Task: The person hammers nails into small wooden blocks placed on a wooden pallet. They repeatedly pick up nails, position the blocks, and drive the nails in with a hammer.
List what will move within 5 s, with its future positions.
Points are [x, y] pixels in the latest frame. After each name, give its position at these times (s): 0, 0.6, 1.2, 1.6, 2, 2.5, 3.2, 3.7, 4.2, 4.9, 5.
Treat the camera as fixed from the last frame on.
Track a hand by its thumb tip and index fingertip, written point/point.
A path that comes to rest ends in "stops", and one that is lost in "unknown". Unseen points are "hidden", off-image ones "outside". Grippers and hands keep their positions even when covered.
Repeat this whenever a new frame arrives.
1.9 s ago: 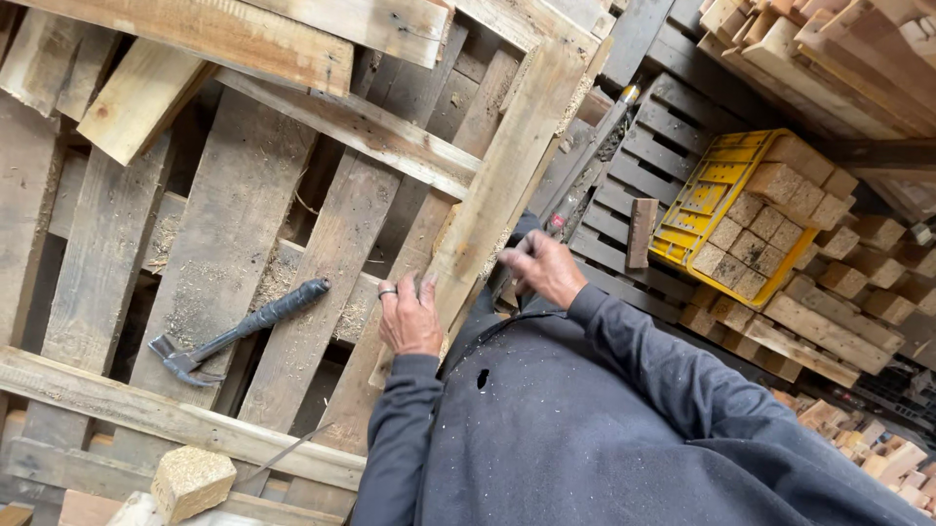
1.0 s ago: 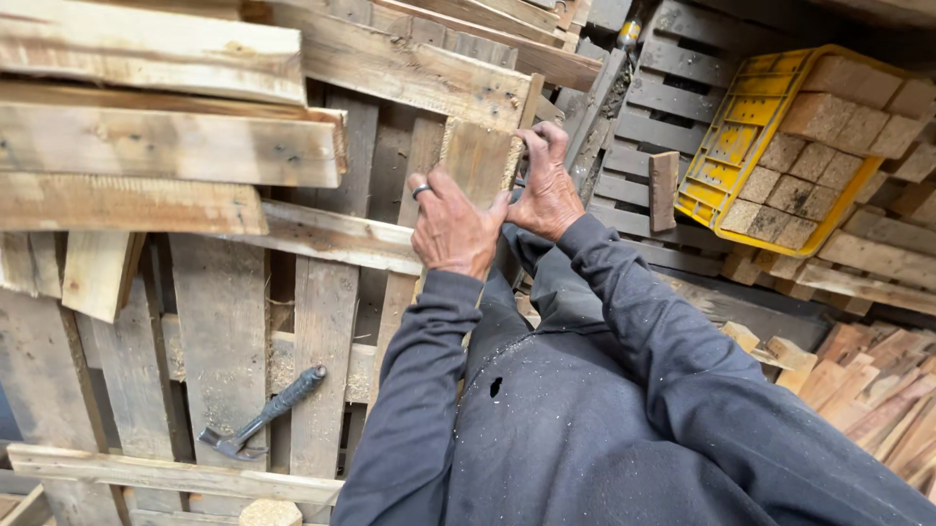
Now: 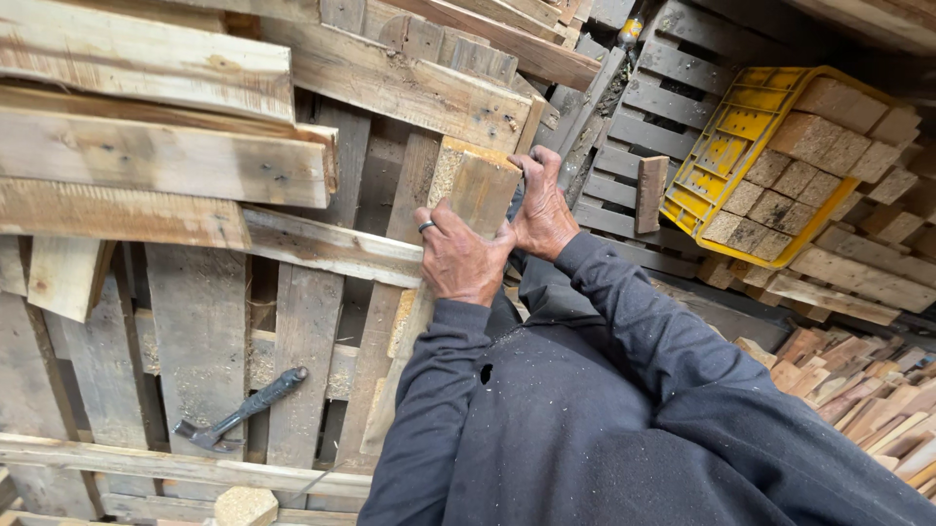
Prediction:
claw hammer with dark grip: [237, 415] [237, 415] [237, 415] [219, 382] [218, 415] [553, 341] [651, 295] [571, 222] [573, 213] [650, 259] [665, 263]
long pale wooden plank: [446, 270] [429, 293] [420, 301] stops
handful of dark nails: hidden hidden [291, 423] [282, 457] [273, 470] [406, 413] [478, 237] [476, 150] [493, 151] [428, 143] [418, 144]
left hand: [507, 225]/[445, 200] [526, 199]/[463, 179] [273, 418]/[261, 405] [262, 452]/[256, 444] [248, 463]/[252, 453] [377, 413]/[387, 402] [486, 229]/[485, 226] [498, 136]/[486, 136] [504, 138]/[496, 134] [424, 136]/[424, 118] [406, 127]/[411, 119]
right hand: [486, 232]/[517, 153] [497, 200]/[527, 132] [287, 371]/[258, 363] [277, 347]/[252, 328] [327, 412]/[327, 384] [584, 379]/[589, 374] [647, 348]/[648, 339] [576, 282]/[580, 278] [594, 271]/[599, 279] [648, 312]/[625, 308] [656, 335]/[628, 325]

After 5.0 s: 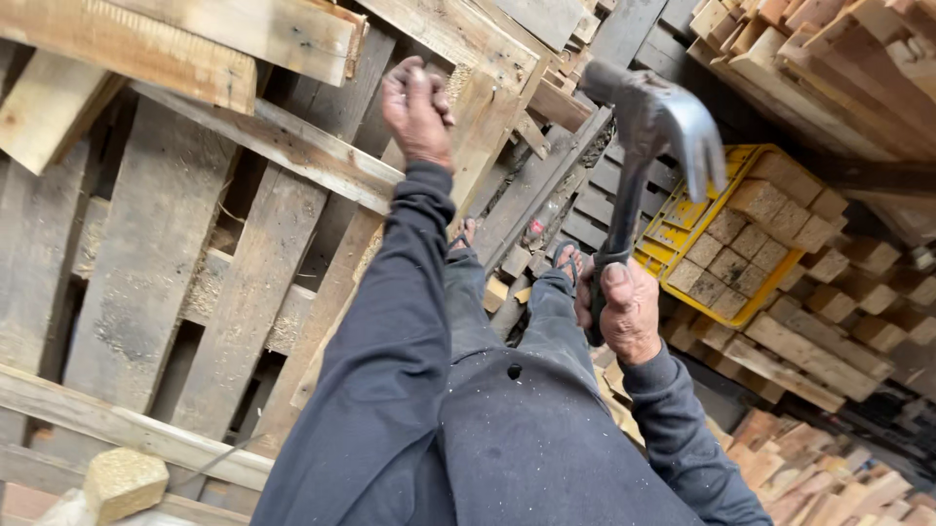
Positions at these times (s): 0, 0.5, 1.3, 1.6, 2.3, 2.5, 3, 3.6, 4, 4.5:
claw hammer with dark grip: [629, 190] [595, 264] [582, 228] [579, 203] [599, 205] [597, 200] [861, 205] [556, 132] [825, 79] [564, 135]
long pale wooden plank: [456, 168] [456, 168] [456, 168] [462, 138] [443, 183] [376, 262] stops
handful of dark nails: [424, 91] [415, 162] [452, 145] [449, 142] [442, 135] [439, 132] [405, 119] [405, 118] [412, 123] [394, 129]
left hand: [417, 71]/[423, 67] [364, 134]/[388, 123] [437, 111]/[455, 112] [480, 112]/[434, 97] [495, 140]/[447, 114] [464, 131]/[427, 109] [410, 112]/[405, 99] [412, 107]/[405, 100] [418, 108]/[417, 110] [397, 104]/[402, 114]
right hand: [615, 270]/[589, 277] [585, 314]/[571, 333] [580, 278]/[568, 296] [575, 252]/[563, 277] [587, 262]/[575, 283] [586, 263]/[580, 280] [714, 244]/[662, 199] [596, 179]/[593, 194] [827, 211]/[733, 119] [570, 206]/[570, 220]

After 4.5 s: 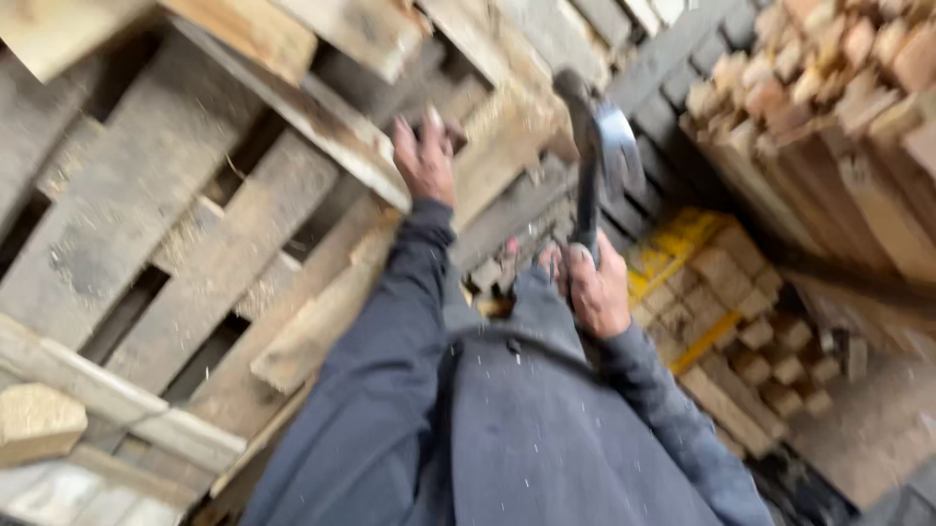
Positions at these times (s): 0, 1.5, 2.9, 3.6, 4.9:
claw hammer with dark grip: [589, 183] [747, 188] [527, 187] [515, 292] [403, 213]
handful of dark nails: [424, 134] [429, 129] [437, 113] [388, 333] hidden
left hand: [434, 114]/[434, 123] [428, 111]/[430, 97] [436, 95]/[435, 87] [374, 294]/[384, 293] [402, 288]/[342, 258]
right hand: [572, 243]/[567, 255] [599, 224]/[591, 220] [545, 231]/[550, 251] [532, 321]/[539, 324] [402, 284]/[450, 229]

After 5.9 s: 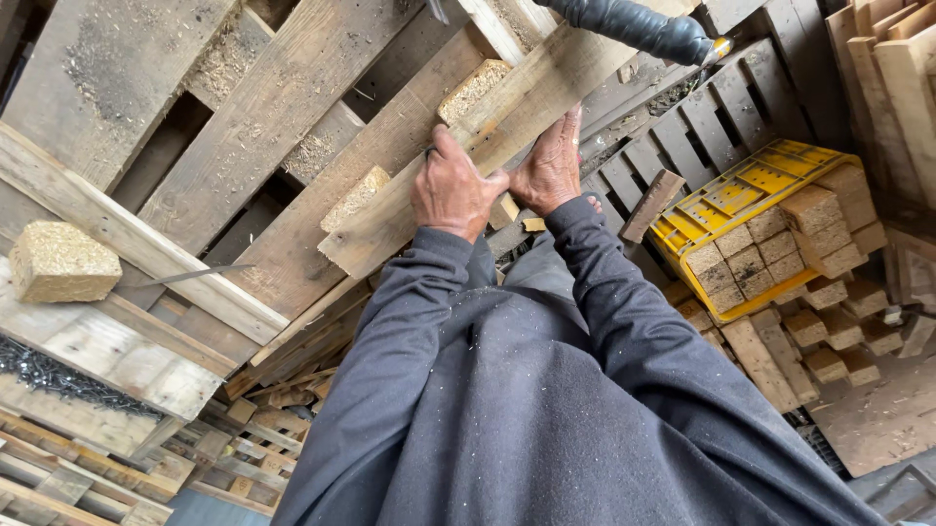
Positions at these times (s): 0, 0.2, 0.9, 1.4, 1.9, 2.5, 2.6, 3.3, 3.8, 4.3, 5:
claw hammer with dark grip: [607, 18] [607, 18] [607, 18] outside outside [583, 183] [579, 183] [586, 186] [579, 187] [591, 183] [636, 192]
long pale wooden plank: [512, 114] [515, 111] [526, 87] stops
handful of dark nails: hidden hidden [409, 143] [472, 200] [450, 160] [423, 111] [448, 132] [449, 155] [471, 95] [488, 106] [436, 84]
left hand: [503, 172]/[443, 130] [506, 166]/[451, 126] [431, 140]/[421, 124] [453, 166]/[465, 153] [432, 99]/[422, 99] [394, 67]/[410, 73] [412, 83]/[429, 87] [427, 114]/[448, 118] [501, 83]/[500, 82] [514, 92]/[511, 74] [446, 66]/[447, 57]
right hand: [479, 172]/[565, 91] [513, 175]/[566, 101] [561, 236]/[562, 215] [577, 10]/outside [614, 93]/[642, 84] [593, 238]/[603, 240] [587, 236]/[594, 240] [581, 221]/[580, 226] [577, 231]/[585, 236] [599, 240]/[600, 253] [604, 240]/[606, 245]

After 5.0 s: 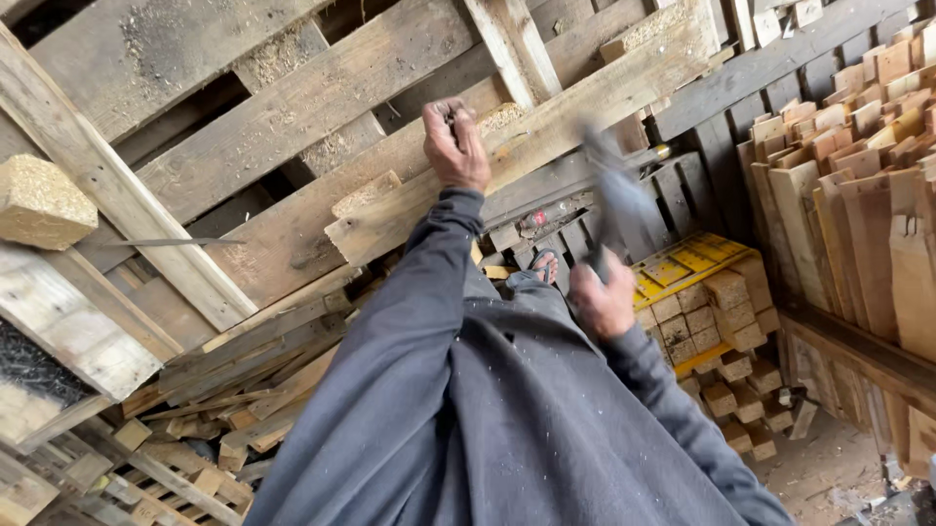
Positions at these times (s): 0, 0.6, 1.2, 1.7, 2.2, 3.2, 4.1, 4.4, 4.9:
claw hammer with dark grip: [608, 219] [596, 181] [651, 102] [603, 129] [585, 143] [583, 206] [598, 161] [768, 288] [784, 281]
handful of dark nails: [452, 124] [460, 108] [449, 108] [453, 103] [452, 129] [479, 162] [418, 94] [422, 91] hidden
left hand: [463, 112]/[465, 106] [459, 90]/[458, 71] [457, 91]/[455, 87] [463, 89]/[460, 87] [435, 98]/[442, 111] [505, 155]/[503, 144] [425, 72]/[420, 70] [428, 76]/[418, 84] [420, 71]/[414, 68]
right hand: [573, 266]/[572, 273] [593, 218]/[587, 238] [641, 183]/[635, 197] [606, 206]/[608, 220] [592, 208]/[594, 226] [581, 264]/[582, 278] [595, 221]/[588, 250] [623, 268]/[610, 248] [625, 234]/[620, 246]

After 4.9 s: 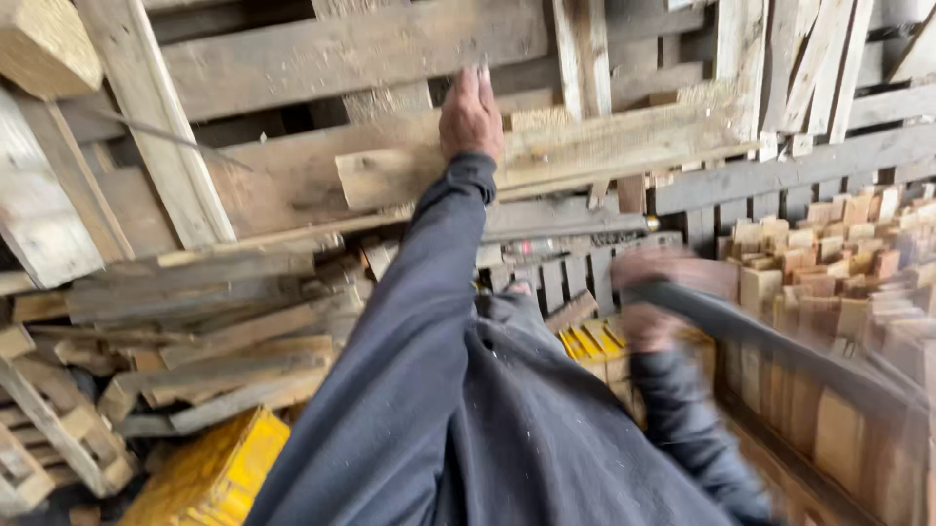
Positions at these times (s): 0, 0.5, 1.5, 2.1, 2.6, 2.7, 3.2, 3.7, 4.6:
claw hammer with dark grip: [775, 348] [716, 304] [587, 51] [587, 51] [587, 51] [587, 51] [587, 51] outside [500, 204]
handful of dark nails: hidden hidden hidden hidden hidden hidden [329, 235] [366, 186] [338, 206]
small chipboard block: [396, 166] [396, 166] [396, 166] [397, 140] [390, 134] [391, 132] [374, 142] stops
left hand: [484, 66]/[478, 62] [485, 68]/[481, 50] [339, 167]/[340, 165] [374, 174]/[362, 165] [371, 180]/[354, 167] [368, 173]/[348, 160] [311, 212]/[317, 201] [350, 165]/[361, 153] [337, 192]/[346, 189]
right hand: [642, 268]/[630, 280] [641, 284]/[632, 268] [491, 202]/[492, 186] [422, 199]/[435, 124] [410, 197]/[415, 129] [410, 189]/[416, 123] [518, 196]/[510, 158] [607, 77]/[627, 42] [515, 264]/[524, 266]

